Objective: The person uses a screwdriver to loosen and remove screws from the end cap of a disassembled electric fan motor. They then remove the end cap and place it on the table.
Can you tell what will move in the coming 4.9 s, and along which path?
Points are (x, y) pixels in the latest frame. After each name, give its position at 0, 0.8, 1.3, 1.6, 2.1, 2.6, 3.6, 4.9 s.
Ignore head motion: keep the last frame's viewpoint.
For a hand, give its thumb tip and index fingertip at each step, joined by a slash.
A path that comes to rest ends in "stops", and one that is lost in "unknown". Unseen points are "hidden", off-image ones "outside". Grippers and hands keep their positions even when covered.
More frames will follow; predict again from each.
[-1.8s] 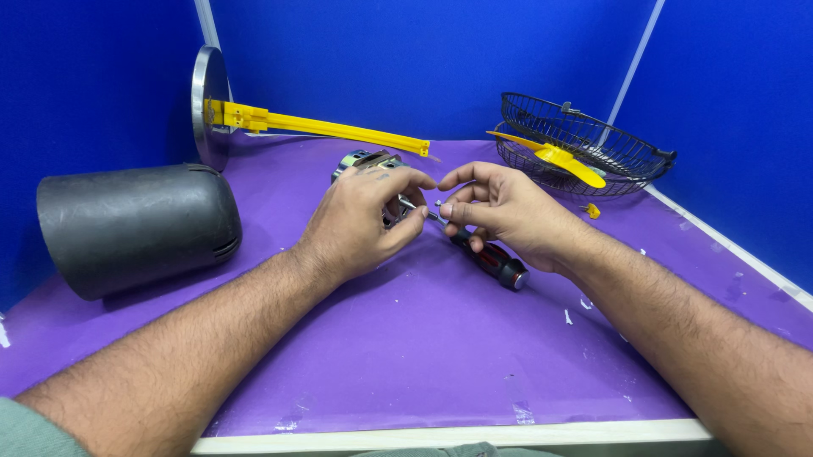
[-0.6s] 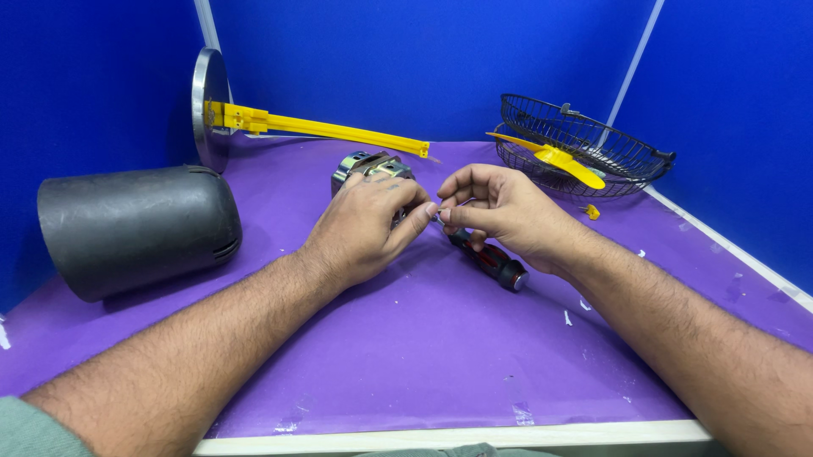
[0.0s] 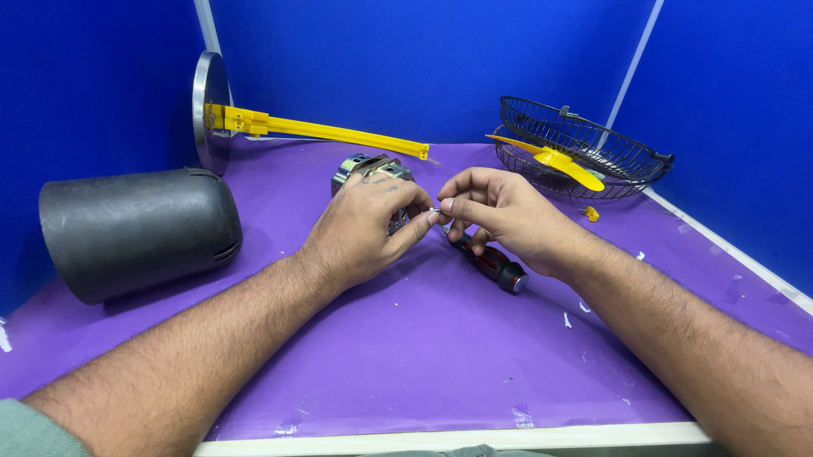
metal fan motor: (373, 170) (373, 170) (373, 170) (373, 170) (373, 170) (373, 170) (379, 196) (374, 197)
left hand: (432, 222)/(422, 213) (434, 222)/(425, 203) (429, 216)/(420, 210) (431, 214)/(417, 209) (429, 218)/(414, 215) (408, 205)/(404, 202) (357, 154)/(354, 158) (317, 172)/(324, 172)
right hand: (447, 206)/(443, 206) (444, 209)/(442, 207) (443, 211)/(443, 208) (443, 218)/(443, 212) (443, 217)/(444, 212) (451, 205)/(450, 207) (440, 219)/(439, 202) (432, 221)/(429, 205)

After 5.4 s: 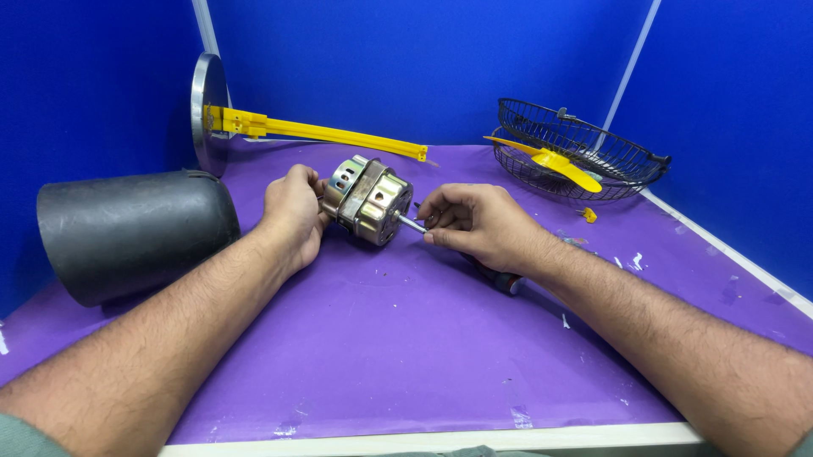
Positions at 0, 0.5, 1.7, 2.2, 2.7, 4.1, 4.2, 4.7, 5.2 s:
metal fan motor: (367, 201) (360, 210) (373, 216) stops
small metal screw: (418, 207) (413, 221) hidden hidden (429, 204) (423, 201) (422, 201) (417, 201) (393, 217)
left hand: (311, 173)/(324, 178) (298, 173)/(312, 177) (318, 175)/(324, 186) (324, 173)/(330, 185) (331, 174)/(333, 185) (347, 158)/(350, 169) (347, 160)/(353, 165) (352, 161)/(349, 156) (346, 185)/(352, 172)
right hand: (428, 239)/(423, 222) (422, 243)/(418, 225) (427, 254)/(421, 232) (432, 251)/(425, 228) (440, 246)/(435, 230) (435, 214)/(436, 206) (433, 212)/(435, 204) (427, 212)/(429, 203) (405, 228)/(408, 214)

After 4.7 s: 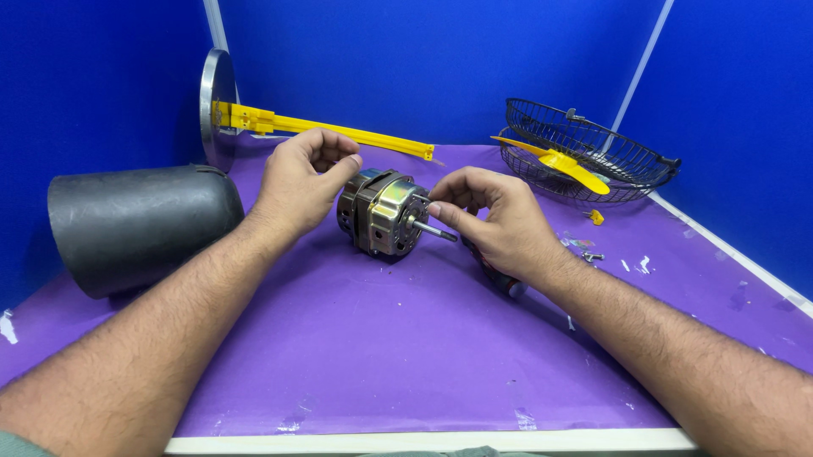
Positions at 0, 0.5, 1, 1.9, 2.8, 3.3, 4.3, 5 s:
small metal screw: (422, 199) (398, 214) (384, 209) (373, 203) (374, 200) (373, 197) hidden hidden
left hand: (358, 158)/(355, 153) (351, 181)/(358, 169) (342, 195)/(348, 181) (344, 193)/(347, 183) (348, 189)/(346, 186) (346, 189)/(344, 187) (343, 192)/(345, 182) (344, 196)/(344, 183)
right hand: (432, 210)/(434, 201) (409, 226)/(412, 212) (394, 215)/(398, 203) (383, 210)/(381, 197) (385, 207)/(387, 196) (383, 204)/(390, 195) (390, 201)/(380, 195) (399, 224)/(375, 198)

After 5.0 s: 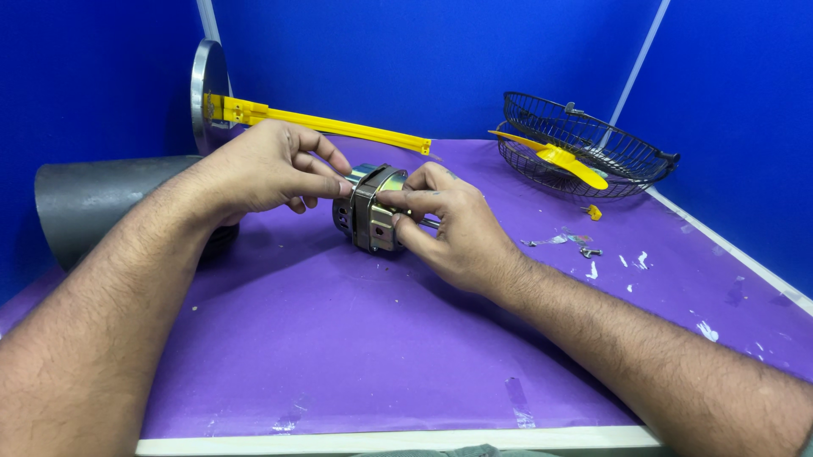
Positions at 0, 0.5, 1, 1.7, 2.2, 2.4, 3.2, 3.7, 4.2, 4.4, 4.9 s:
metal fan motor: (373, 208) (373, 212) (383, 205) (384, 205) (384, 204) (383, 206) (391, 207) stops
black and red screwdriver: hidden hidden hidden hidden hidden hidden (488, 220) (490, 192) (518, 203) (532, 207) (515, 209)
left hand: (348, 192)/(348, 179) (344, 199)/(344, 179) (371, 209)/(352, 165) (381, 212)/(347, 166) (379, 210)/(347, 164) (380, 210)/(344, 161) (388, 204)/(342, 158) (376, 200)/(330, 156) (379, 201)/(334, 158) (379, 200)/(334, 158) (372, 194)/(333, 159)
right hand: (403, 221)/(379, 195) (401, 230)/(377, 199) (400, 238)/(384, 197) (408, 232)/(388, 201) (408, 229)/(385, 200) (414, 222)/(391, 202) (489, 225)/(505, 248) (516, 207)/(508, 196) (536, 212)/(535, 208) (546, 214)/(550, 212) (524, 218)/(530, 213)

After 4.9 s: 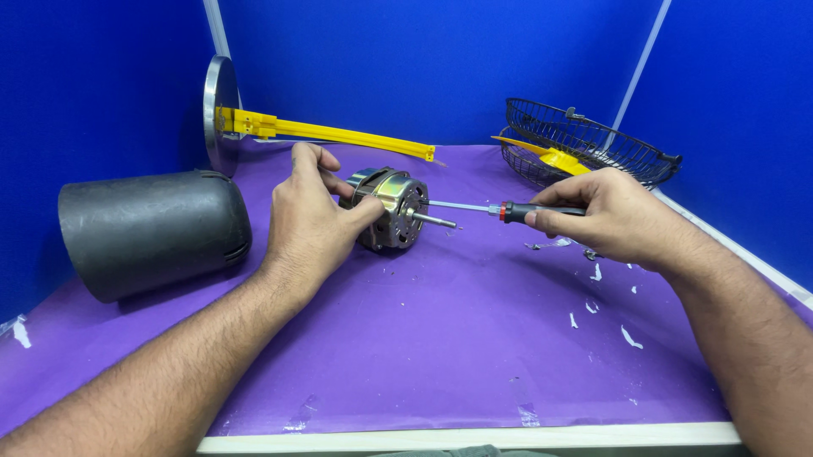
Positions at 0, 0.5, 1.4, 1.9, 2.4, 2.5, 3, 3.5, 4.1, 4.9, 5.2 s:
black and red screwdriver: (513, 212) (489, 207) (472, 209) stops
right hand: (522, 221)/(527, 215) (502, 220)/(514, 208) (492, 229)/(495, 211) (491, 230)/(492, 209) (492, 230)/(493, 209) (491, 229)/(492, 208) (491, 228)/(493, 202) (492, 227)/(495, 203) (493, 226)/(494, 200) (500, 230)/(502, 203) (497, 227)/(498, 207)

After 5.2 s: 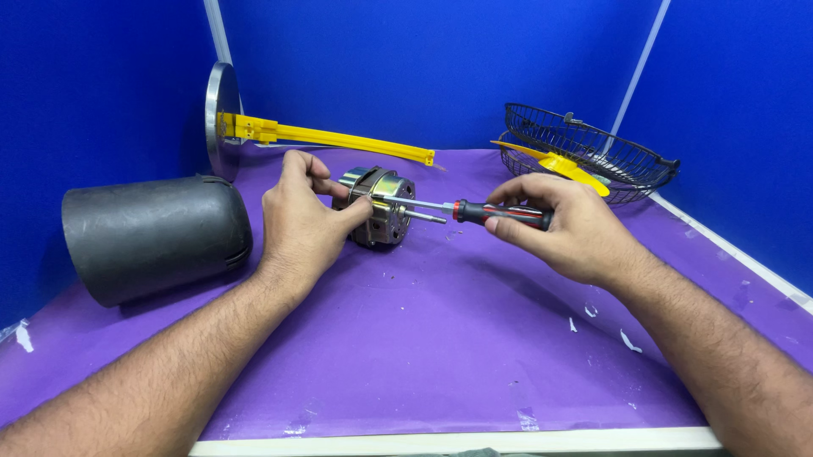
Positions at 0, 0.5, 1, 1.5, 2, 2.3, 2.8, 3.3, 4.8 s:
left hand: (360, 199)/(324, 174) (361, 200)/(323, 177) (361, 199)/(325, 175) (339, 180)/(326, 172) (345, 189)/(327, 174) stops

